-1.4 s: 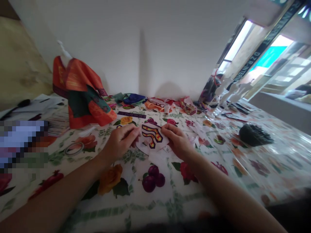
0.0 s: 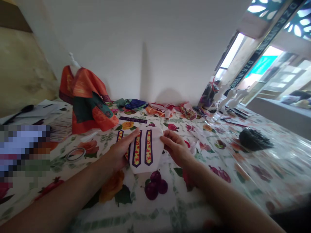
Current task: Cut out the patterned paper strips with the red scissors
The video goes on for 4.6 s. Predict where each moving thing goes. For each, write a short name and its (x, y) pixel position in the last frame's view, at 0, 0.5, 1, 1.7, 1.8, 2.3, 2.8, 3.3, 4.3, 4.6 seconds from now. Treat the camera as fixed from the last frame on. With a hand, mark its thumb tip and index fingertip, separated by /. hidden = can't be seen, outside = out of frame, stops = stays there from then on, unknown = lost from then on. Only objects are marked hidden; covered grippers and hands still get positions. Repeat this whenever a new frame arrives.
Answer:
white sheet with patterned strips: (144, 150) (143, 151) (142, 151) (149, 146) (149, 146) (149, 146) (149, 149) (142, 148) (137, 146) (139, 148)
red-handled scissors: (187, 144) (187, 144) (187, 144) (187, 144) (187, 144) (187, 144) (175, 149) (179, 145) (180, 136) (159, 145)
left hand: (142, 134)/(144, 137) (145, 146)/(146, 143) (144, 141)/(145, 145) (122, 136)/(118, 137) (121, 139)/(119, 138) (134, 140)/(134, 138) (142, 145)/(142, 143) (138, 139)/(136, 138) (136, 140)/(138, 129) (135, 146)/(144, 134)
right hand: (160, 137)/(162, 139) (164, 134)/(160, 137) (153, 146)/(150, 146) (173, 143)/(171, 139) (175, 145)/(173, 141) (177, 148)/(173, 142) (179, 149)/(174, 139) (181, 145)/(178, 132) (178, 137)/(176, 123) (168, 145)/(163, 133)

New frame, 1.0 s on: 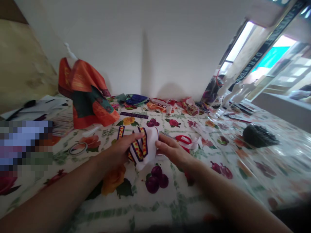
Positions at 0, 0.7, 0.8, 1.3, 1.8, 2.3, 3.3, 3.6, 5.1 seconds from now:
white sheet with patterned strips: (143, 146) (150, 141) (150, 141) (150, 141) (150, 144) (143, 143) (138, 141) (140, 143) (161, 140)
red-handled scissors: (182, 140) (182, 140) (182, 140) (182, 140) (178, 144) (183, 139) (183, 130) (169, 135) (169, 133)
left hand: (145, 136)/(146, 140) (123, 131)/(119, 132) (122, 134)/(120, 133) (135, 135)/(135, 133) (143, 140)/(142, 138) (139, 134)/(136, 133) (136, 135)/(139, 124) (135, 141)/(144, 129) (154, 153)/(157, 144)
right hand: (154, 141)/(150, 141) (174, 138)/(172, 134) (176, 140)/(175, 136) (178, 143)/(174, 137) (180, 144)/(176, 134) (182, 140)/(179, 128) (179, 133)/(177, 119) (169, 140)/(164, 128) (166, 133)/(167, 129)

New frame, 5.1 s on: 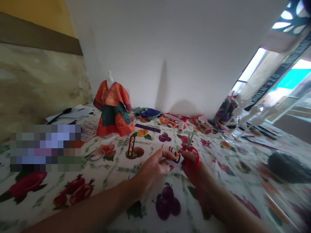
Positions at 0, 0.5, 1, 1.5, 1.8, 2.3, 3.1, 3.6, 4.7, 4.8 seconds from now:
white sheet with patterned strips: (174, 157) (173, 172) (176, 187) (176, 173) (176, 179) (175, 180) (164, 185) (164, 189) (155, 161) (152, 157)
red-handled scissors: (190, 153) (193, 156) (196, 159) (208, 156) (202, 158) (201, 161) (182, 160) (188, 157) (188, 157) (184, 164)
left hand: (170, 170)/(172, 160) (168, 153)/(165, 155) (174, 190)/(167, 189) (157, 157)/(161, 152) (162, 157)/(162, 155) (166, 160)/(163, 161) (161, 164)/(165, 167) (180, 185)/(177, 185) (169, 158)/(165, 158) (166, 151)/(161, 153)
right hand: (181, 150)/(181, 146) (184, 166)/(183, 149) (184, 170)/(183, 153) (194, 165)/(194, 146) (189, 167)/(188, 148) (187, 175)/(184, 156) (171, 170)/(171, 155) (175, 162)/(177, 149) (177, 160)/(174, 150) (173, 166)/(171, 154)

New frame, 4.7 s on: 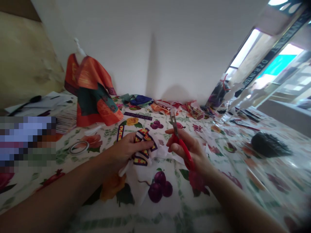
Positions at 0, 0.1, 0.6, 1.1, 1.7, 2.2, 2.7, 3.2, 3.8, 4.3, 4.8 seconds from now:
white sheet with patterned strips: (144, 149) (141, 145) (133, 134) (137, 141) (139, 142) stops
red-handled scissors: (179, 142) (175, 149) (166, 166) (165, 161) (164, 157) stops
left hand: (159, 145)/(155, 145) (155, 138)/(150, 141) (144, 126)/(137, 130) (151, 136)/(144, 140) (153, 138)/(144, 143) (151, 138)/(145, 140) (152, 138)/(144, 141) (150, 135)/(144, 142) (152, 140)/(148, 141) (151, 140)/(147, 142) (151, 137)/(149, 139)
right hand: (168, 146)/(165, 136) (163, 153)/(161, 141) (154, 172)/(156, 163) (152, 166)/(158, 164) (155, 161)/(153, 163) (155, 159)/(153, 165) (156, 158)/(151, 164) (155, 158)/(151, 163) (155, 161)/(152, 164) (153, 163)/(152, 165) (153, 163)/(151, 165)

